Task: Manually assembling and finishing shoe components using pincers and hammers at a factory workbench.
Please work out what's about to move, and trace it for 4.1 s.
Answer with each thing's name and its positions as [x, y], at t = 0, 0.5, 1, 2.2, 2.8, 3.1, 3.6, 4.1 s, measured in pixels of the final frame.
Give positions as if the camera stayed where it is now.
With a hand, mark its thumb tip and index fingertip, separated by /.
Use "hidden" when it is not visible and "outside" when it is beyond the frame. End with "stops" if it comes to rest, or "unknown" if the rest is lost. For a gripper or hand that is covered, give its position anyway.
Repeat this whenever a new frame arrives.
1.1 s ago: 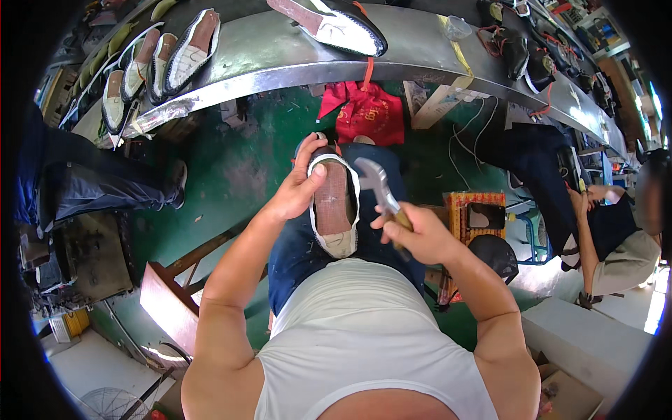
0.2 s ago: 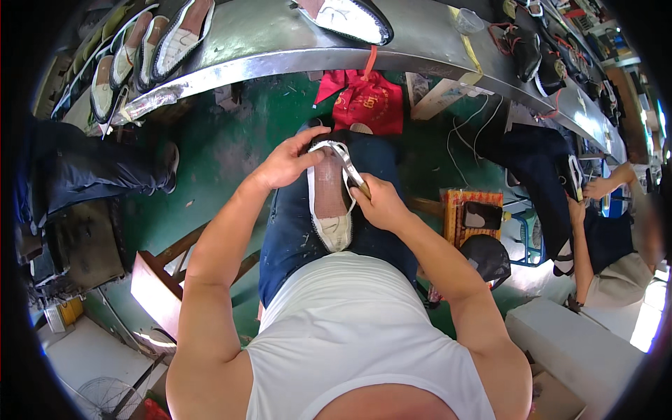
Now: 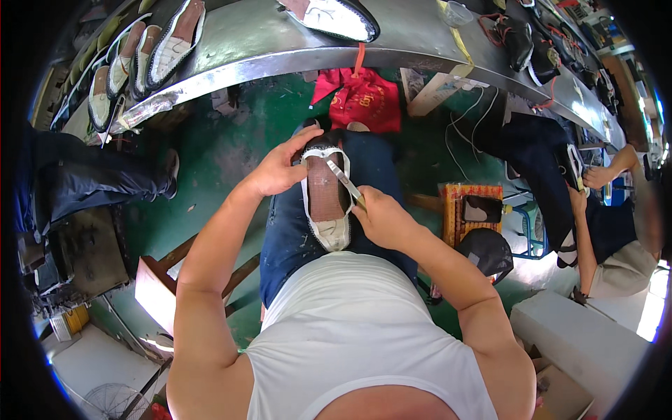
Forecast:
black shoe on a last with white edging and brown insole: [327, 192] [330, 202] [352, 251] [336, 183] [349, 185] [351, 185] [347, 186] [345, 192]
metal lasting pincers with brass-colored handles: [349, 186] [390, 218] [405, 281] [380, 192] [385, 178] [376, 173] [388, 175] [375, 184]
left hand: [314, 165]/[320, 131] [328, 215]/[317, 162] [349, 283]/[357, 268] [338, 179]/[332, 125] [350, 169]/[351, 121] [351, 176]/[361, 121] [355, 147]/[356, 127] [346, 157]/[350, 132]
right hand: [355, 210]/[359, 198] [387, 249]/[387, 222] [362, 279]/[381, 254] [380, 200]/[362, 200] [383, 194]/[387, 197] [379, 193]/[377, 190] [381, 184]/[380, 190] [379, 205]/[383, 200]

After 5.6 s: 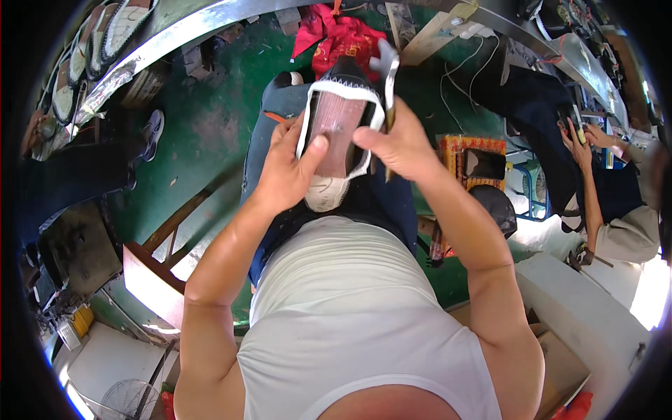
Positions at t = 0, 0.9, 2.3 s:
black shoe on a last with white edging and brown insole: [336, 134] [352, 145] [351, 143]
metal lasting pincers with brass-colored handles: [390, 97] [366, 167] [412, 116]
left hand: [332, 148]/[309, 110] [341, 179]/[329, 139] [316, 139]/[318, 129]
right hand: [351, 131]/[362, 105] [390, 175]/[382, 155] [406, 129]/[400, 132]

